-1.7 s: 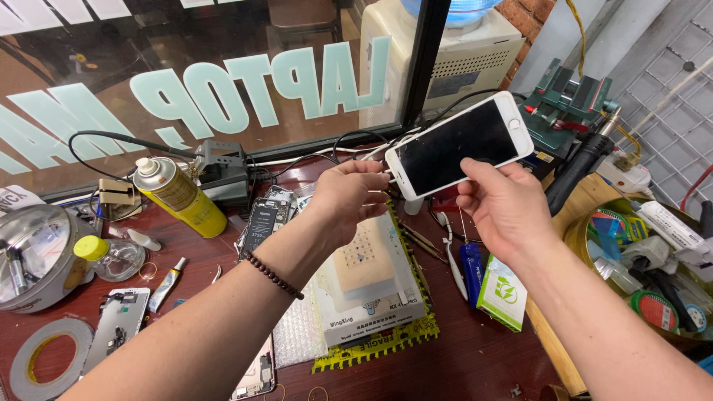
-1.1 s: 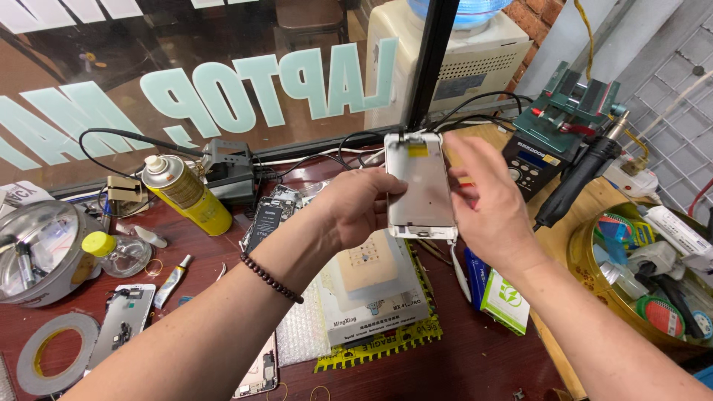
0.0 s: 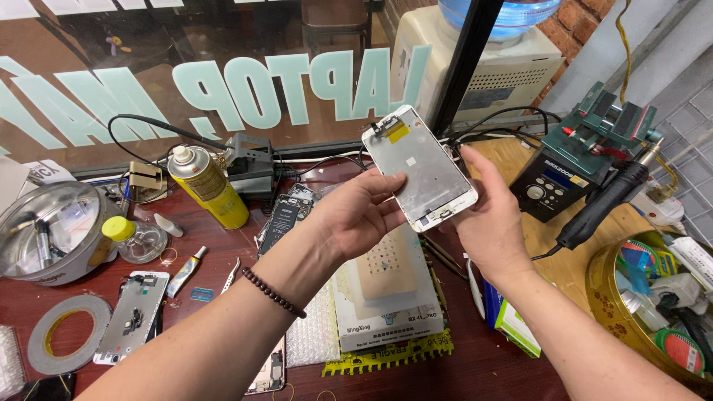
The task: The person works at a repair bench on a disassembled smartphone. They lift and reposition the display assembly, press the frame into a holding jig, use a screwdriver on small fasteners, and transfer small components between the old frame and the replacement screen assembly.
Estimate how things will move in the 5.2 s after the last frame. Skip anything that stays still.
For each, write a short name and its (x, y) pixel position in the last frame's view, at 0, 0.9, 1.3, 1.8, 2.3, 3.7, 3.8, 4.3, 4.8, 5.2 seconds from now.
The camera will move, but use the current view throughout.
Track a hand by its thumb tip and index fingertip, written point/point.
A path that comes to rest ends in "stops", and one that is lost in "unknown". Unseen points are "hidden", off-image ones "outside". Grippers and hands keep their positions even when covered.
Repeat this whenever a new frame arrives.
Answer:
white phone display assembly: (419, 168) (435, 165) (437, 171) (439, 167) (443, 134) (380, 172) (381, 172) (383, 177) stops
open phone body with black battery: (285, 218) (288, 222) (288, 224) (289, 219) (372, 239) (379, 252) stops
left hand: (398, 176)/(403, 169) (329, 202)/(323, 209) (288, 238)/(257, 230) (283, 225)/(277, 225) (368, 252)/(359, 258) (364, 195)/(366, 190) (363, 196)/(366, 190) stops
right hand: (440, 202)/(458, 149) (474, 160)/(458, 160) (476, 168)/(462, 169) (478, 161)/(461, 165) (466, 124)/(456, 123) (411, 221)/(400, 207) (409, 218)/(394, 205) (400, 226)/(386, 211) stops

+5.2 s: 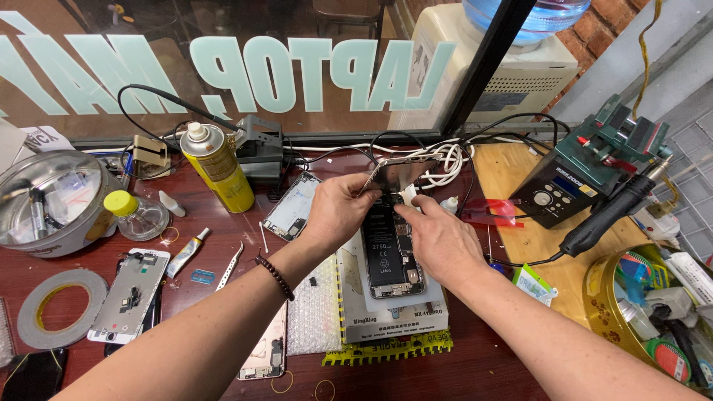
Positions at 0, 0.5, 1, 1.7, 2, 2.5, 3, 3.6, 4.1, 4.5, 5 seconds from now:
right hand: (415, 226)/(399, 206) (410, 216)/(399, 205) (416, 216)/(404, 206) (412, 227)/(399, 208) (407, 225)/(407, 223) (410, 218)/(406, 207) (411, 220)/(407, 201) (409, 221)/(400, 209) (410, 220)/(403, 202) (408, 221)/(399, 208) (407, 227)/(399, 211)

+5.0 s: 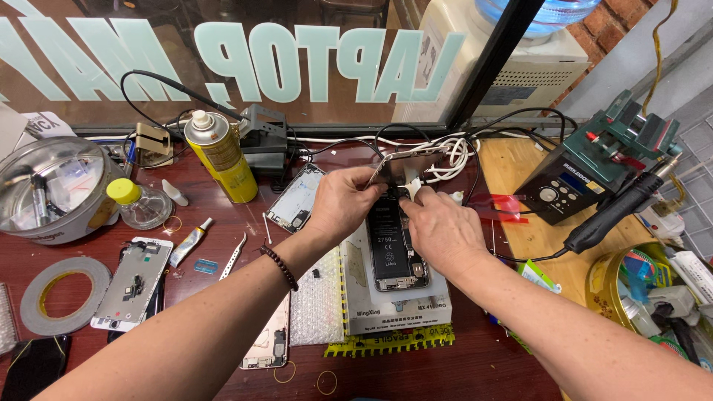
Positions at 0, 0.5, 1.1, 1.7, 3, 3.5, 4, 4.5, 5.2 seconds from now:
white phone display assembly: (405, 167) (404, 163) (384, 156) (392, 171) (387, 160) (395, 149) (398, 168) (403, 178) (405, 173)
left hand: (381, 187)/(385, 176) (381, 186)/(384, 178) (377, 164)/(382, 167) (380, 172)/(383, 174) (386, 173)/(392, 175) (389, 179)/(392, 180) (382, 185)/(387, 177) stops
right hand: (413, 221)/(404, 204) (412, 220)/(406, 210) (434, 170)/(428, 143) (427, 171)/(420, 148) (424, 190)/(420, 184) (437, 192)/(433, 184) (431, 206)/(420, 192) (422, 210)/(406, 199) (420, 213)/(403, 201)

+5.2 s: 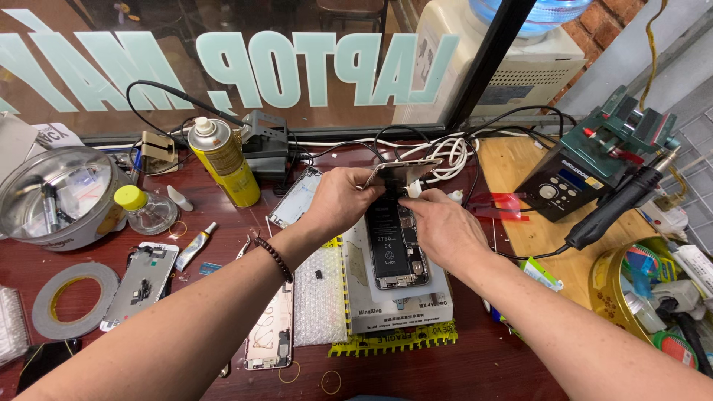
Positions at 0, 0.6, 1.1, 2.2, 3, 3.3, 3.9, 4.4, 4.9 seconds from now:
right hand: (419, 211)/(402, 200) (417, 216)/(401, 203) (413, 209)/(400, 203) (422, 212)/(417, 199) (420, 216)/(406, 202) (421, 214)/(411, 196) (419, 226)/(405, 201) (419, 220)/(403, 200) (411, 217)/(402, 204)

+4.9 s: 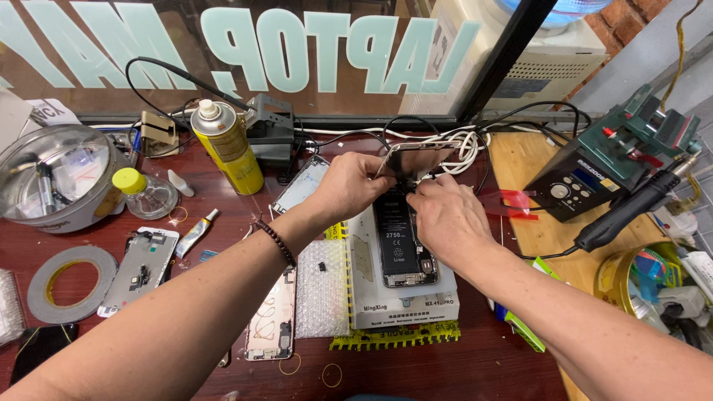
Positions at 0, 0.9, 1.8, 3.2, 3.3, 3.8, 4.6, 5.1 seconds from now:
white phone display assembly: (418, 160) (410, 156) (412, 146) (406, 148) (404, 147) (408, 149) (413, 180) (410, 180)
left hand: (388, 183)/(396, 174) (389, 179)/(392, 172) (389, 175)/(393, 169) (386, 175)/(387, 172) (386, 175)/(387, 171) (386, 175)/(387, 172) (386, 190)/(381, 183) (386, 189)/(382, 180)
right hand: (421, 214)/(411, 199) (438, 227)/(433, 216) (420, 246)/(421, 240) (430, 256)/(425, 238) (430, 256)/(423, 240) (429, 258)/(420, 246) (422, 214)/(447, 182) (425, 212)/(438, 182)

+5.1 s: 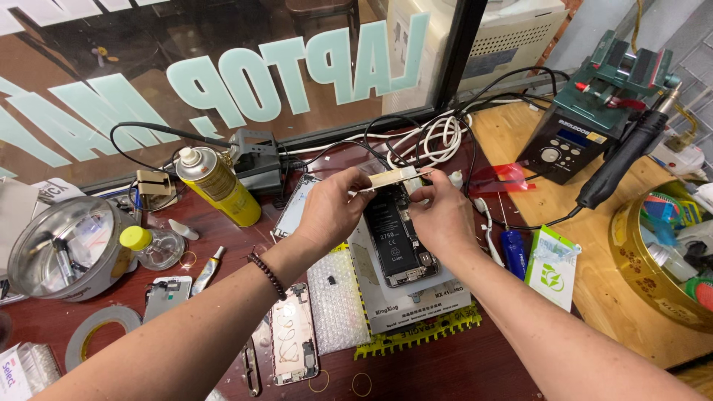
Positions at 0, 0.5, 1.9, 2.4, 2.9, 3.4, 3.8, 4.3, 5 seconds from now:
white phone display assembly: (394, 179) (400, 196) (404, 204) (403, 204) (403, 203) (403, 204) (404, 207) (384, 175) (395, 154)
left hand: (372, 193)/(367, 185) (365, 199)/(369, 189) (367, 211)/(363, 154) (366, 210)/(362, 153) (367, 211)/(363, 155) (365, 210)/(363, 153) (366, 211)/(363, 154) (371, 193)/(367, 159) (374, 185)/(376, 177)
right hand: (416, 206)/(422, 174) (416, 196)/(419, 179) (407, 201)/(422, 179) (406, 202)/(422, 179) (405, 201)/(421, 180) (405, 201)/(422, 179) (408, 201)/(423, 177) (432, 198)/(431, 183) (407, 192)/(411, 190)

